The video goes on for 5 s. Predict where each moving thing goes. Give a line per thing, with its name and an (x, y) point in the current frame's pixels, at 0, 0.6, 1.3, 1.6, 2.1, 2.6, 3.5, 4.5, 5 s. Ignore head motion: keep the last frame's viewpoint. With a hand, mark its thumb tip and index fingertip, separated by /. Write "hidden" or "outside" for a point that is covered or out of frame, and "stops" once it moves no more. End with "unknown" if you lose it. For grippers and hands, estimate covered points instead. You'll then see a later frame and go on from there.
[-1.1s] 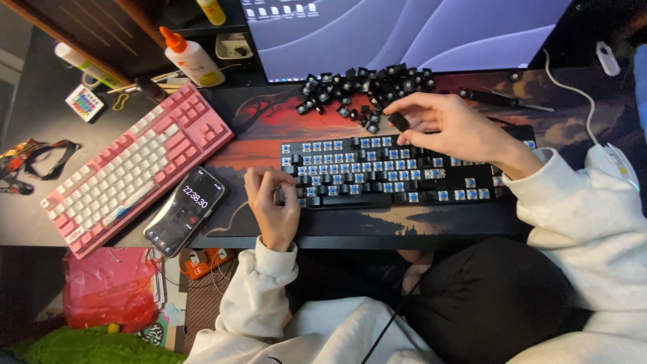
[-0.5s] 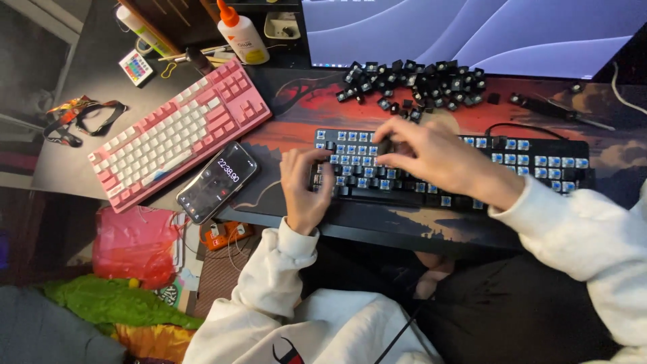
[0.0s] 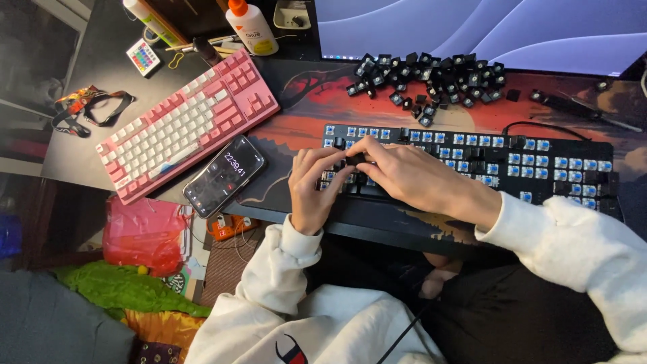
wide black keycap: (353, 160) (330, 164) (328, 163) (327, 162) (326, 161) (328, 160) stops
small black keycap: hidden hidden hidden hidden hidden hidden hidden (378, 119) (360, 149)
left hand: (353, 166)/(346, 151) (325, 168)/(325, 157) (322, 167)/(323, 156) (322, 167)/(322, 157) (323, 166)/(323, 157) (323, 165)/(321, 159) (327, 163)/(328, 162) (313, 161)/(317, 163) (310, 152)/(322, 161)
right hand: (360, 170)/(354, 159) (353, 180)/(342, 168) (341, 194)/(335, 161) (341, 192)/(332, 159) (345, 185)/(334, 161) (346, 184)/(339, 165) (383, 115)/(380, 110) (381, 129)/(372, 104) (358, 157)/(357, 146)

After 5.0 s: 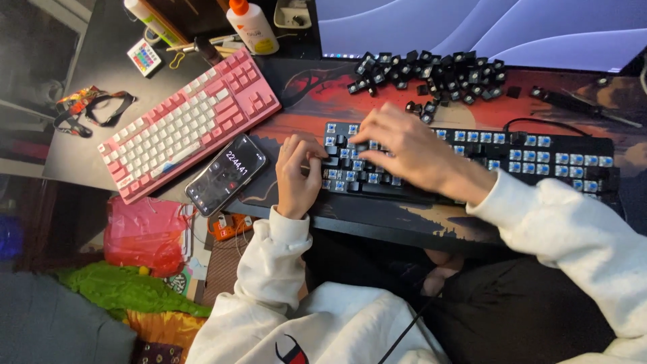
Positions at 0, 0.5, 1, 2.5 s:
small black keycap: (361, 148) (327, 179) hidden (324, 177)
left hand: (310, 151)/(323, 160) (294, 152)/(310, 160) stops
right hand: (359, 156)/(358, 144) (324, 186)/(329, 181) (323, 186)/(332, 186) (325, 186)/(332, 187)

